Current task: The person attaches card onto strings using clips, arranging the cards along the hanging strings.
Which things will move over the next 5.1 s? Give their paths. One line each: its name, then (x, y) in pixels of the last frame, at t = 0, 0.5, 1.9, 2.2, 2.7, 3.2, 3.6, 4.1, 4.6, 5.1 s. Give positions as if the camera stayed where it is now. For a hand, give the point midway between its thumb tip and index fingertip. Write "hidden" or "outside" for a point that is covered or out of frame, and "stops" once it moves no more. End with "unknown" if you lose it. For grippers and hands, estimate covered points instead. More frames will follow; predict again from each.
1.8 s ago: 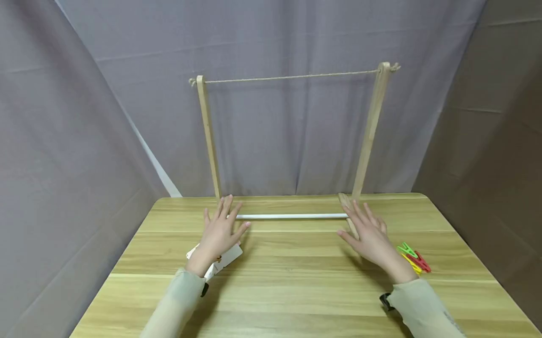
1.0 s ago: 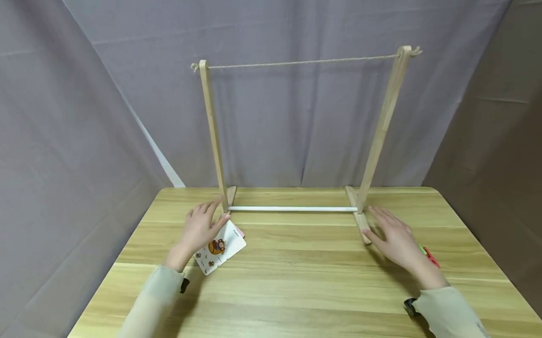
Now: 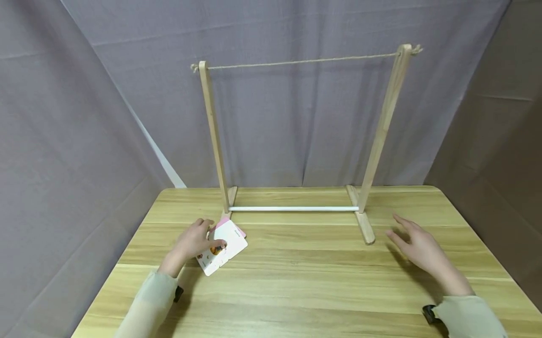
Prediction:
white monkey card: (221, 247) (221, 247) (220, 244) (219, 243) (215, 240) (213, 235) (212, 233) (214, 224) (215, 213) (221, 205)
left hand: (228, 232) (228, 235) (228, 233) (225, 229) (222, 228) (221, 223) (220, 221) (221, 215) (221, 206) (226, 197)
right hand: (398, 222) (401, 223) (421, 234) (421, 237) (421, 240) (420, 237) (418, 238) (422, 238) (424, 241) (427, 240)

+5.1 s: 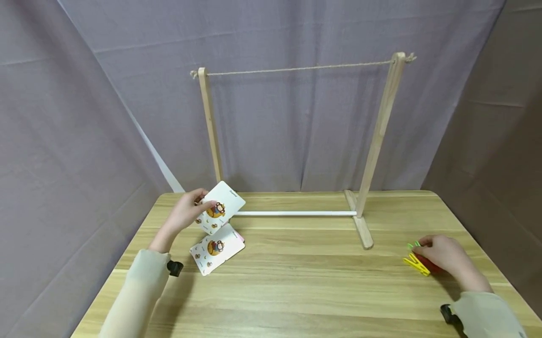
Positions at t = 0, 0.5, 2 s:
white monkey card: (219, 208) (231, 198) (244, 183)
left hand: (224, 201) (236, 192) (247, 178)
right hand: (424, 244) (421, 242) (419, 225)

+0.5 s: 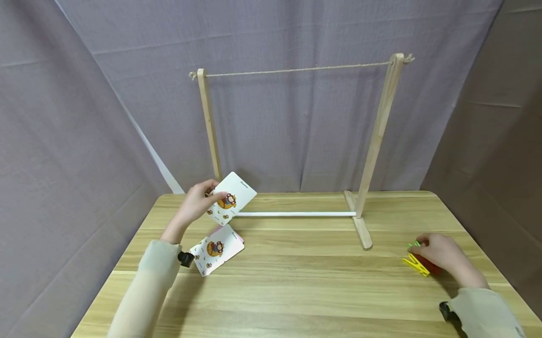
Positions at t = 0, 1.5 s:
white monkey card: (230, 199) (243, 184)
left hand: (235, 193) (246, 179)
right hand: (421, 243) (418, 226)

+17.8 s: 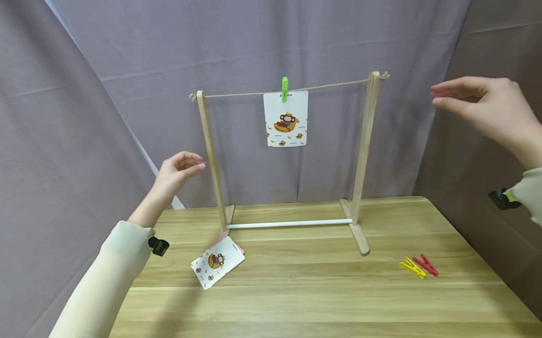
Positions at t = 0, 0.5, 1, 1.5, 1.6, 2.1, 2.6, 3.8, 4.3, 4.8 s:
left hand: (213, 162) (207, 178) (206, 201) (202, 215) (201, 218) (204, 230) (203, 238) (216, 250) (221, 251) (222, 252)
right hand: (440, 97) (452, 130) (452, 164) (453, 185) (452, 190) (443, 213) (436, 231) (439, 250) (434, 251) (430, 252)

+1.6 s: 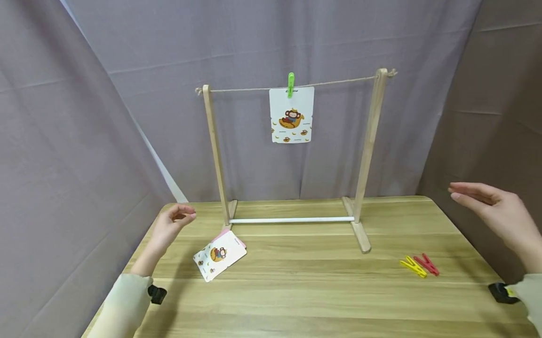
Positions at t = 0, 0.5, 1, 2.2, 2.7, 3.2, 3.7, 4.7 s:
left hand: (205, 213) (207, 225) (206, 232) (219, 244) (224, 246) (224, 247) (224, 247) (219, 247)
right hand: (457, 191) (447, 213) (439, 231) (442, 251) (436, 251) (433, 252) (432, 251) (429, 245)

